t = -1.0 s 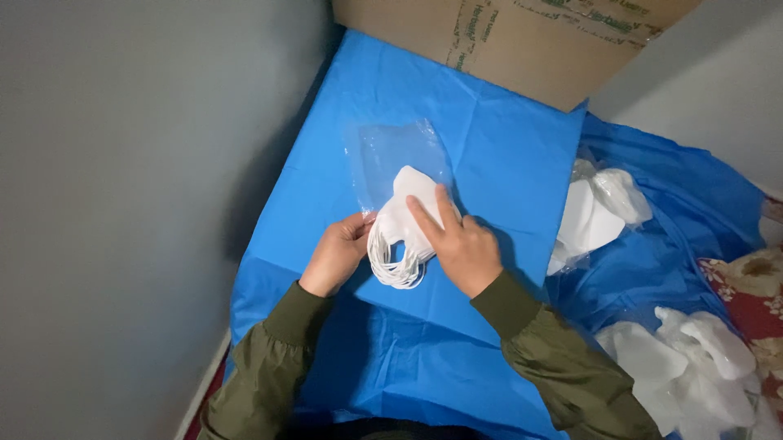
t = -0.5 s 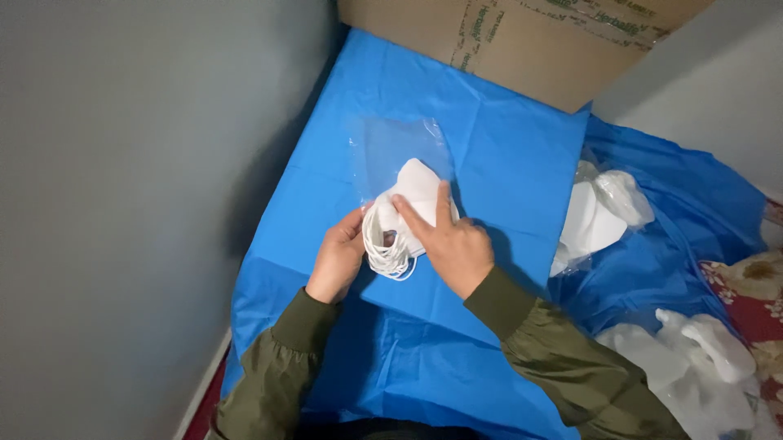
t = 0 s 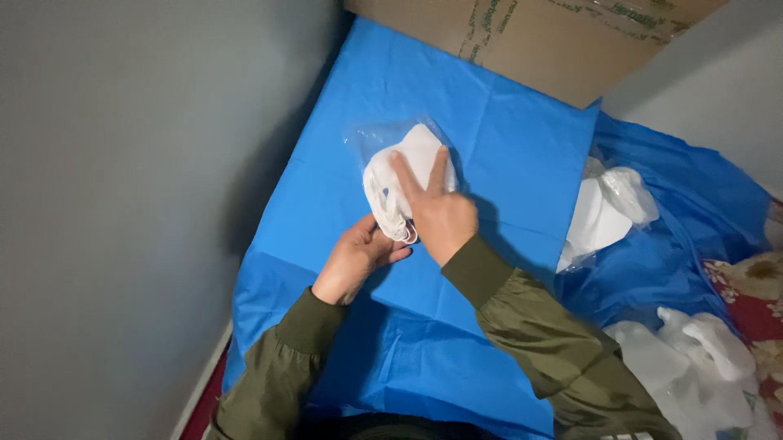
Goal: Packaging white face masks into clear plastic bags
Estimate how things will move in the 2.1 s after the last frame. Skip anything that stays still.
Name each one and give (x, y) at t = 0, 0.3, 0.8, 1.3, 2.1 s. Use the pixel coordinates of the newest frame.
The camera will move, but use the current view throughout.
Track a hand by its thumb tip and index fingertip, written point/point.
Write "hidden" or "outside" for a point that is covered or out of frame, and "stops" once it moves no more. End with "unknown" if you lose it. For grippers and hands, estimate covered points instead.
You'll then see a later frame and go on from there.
clear plastic bag: (399, 169) (394, 170) (394, 171) (404, 184) (410, 189)
left hand: (393, 235)/(398, 209) (394, 243)/(392, 211) (368, 246)/(366, 212) (379, 219)/(388, 186) (388, 228)/(385, 187)
right hand: (427, 190)/(393, 157) (416, 190)/(387, 151) (416, 207)/(397, 169) (425, 241)/(421, 209) (433, 263)/(431, 238)

